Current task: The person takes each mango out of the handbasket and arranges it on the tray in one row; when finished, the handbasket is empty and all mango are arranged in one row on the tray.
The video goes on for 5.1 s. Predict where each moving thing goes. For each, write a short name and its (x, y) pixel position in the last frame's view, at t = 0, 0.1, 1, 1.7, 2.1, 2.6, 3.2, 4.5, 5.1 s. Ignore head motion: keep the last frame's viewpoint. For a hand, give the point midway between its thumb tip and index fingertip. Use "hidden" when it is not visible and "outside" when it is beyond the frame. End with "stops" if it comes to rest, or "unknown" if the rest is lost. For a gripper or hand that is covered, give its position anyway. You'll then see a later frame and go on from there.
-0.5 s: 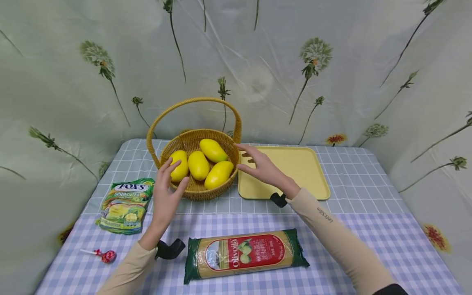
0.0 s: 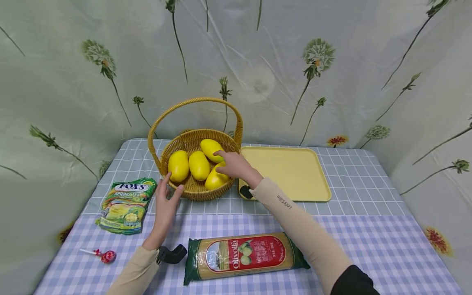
yellow mango: (218, 177) (218, 177) (217, 172) (228, 160) (252, 159) (253, 170) stops
right hand: (212, 162) (210, 164) (208, 167) (223, 151) (247, 150) (248, 162) (252, 157) (192, 165) (197, 159)

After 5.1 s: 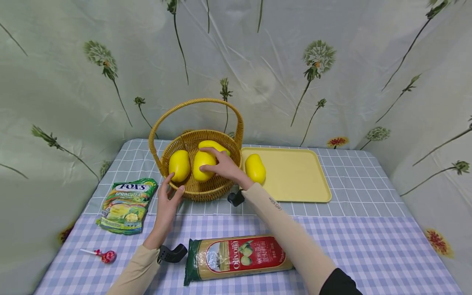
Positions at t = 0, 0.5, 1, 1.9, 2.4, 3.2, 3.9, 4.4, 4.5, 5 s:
yellow mango: (204, 166) (244, 156) (279, 164) (275, 169) stops
yellow mango: (179, 166) (179, 166) (179, 166) (179, 166) (179, 166) (179, 166) (179, 165) (182, 174) (183, 174) (194, 169)
right hand: (197, 159) (239, 152) (276, 159) (274, 163) (261, 153) (188, 146) (175, 162) (174, 169) (174, 171) (187, 163)

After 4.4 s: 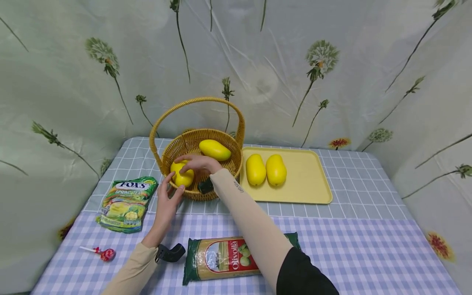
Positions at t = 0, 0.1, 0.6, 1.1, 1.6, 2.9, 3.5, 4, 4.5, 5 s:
yellow mango: (182, 173) (183, 173) (195, 168) (230, 159) (289, 161) (296, 171) stops
right hand: (174, 168) (175, 170) (187, 162) (228, 155) (290, 156) (296, 156) (227, 140) (212, 137) (207, 151) (207, 156)

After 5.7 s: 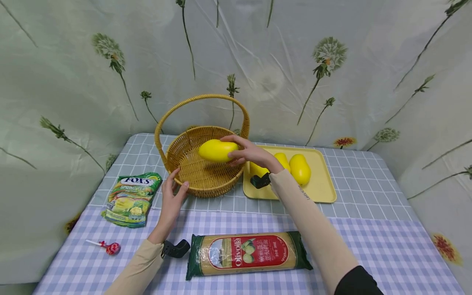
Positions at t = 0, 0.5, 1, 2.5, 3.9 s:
yellow mango with green tip: (218, 151) (232, 152) (261, 155) (329, 169) (321, 171)
right hand: (222, 147) (238, 145) (267, 145) (326, 156) (322, 160)

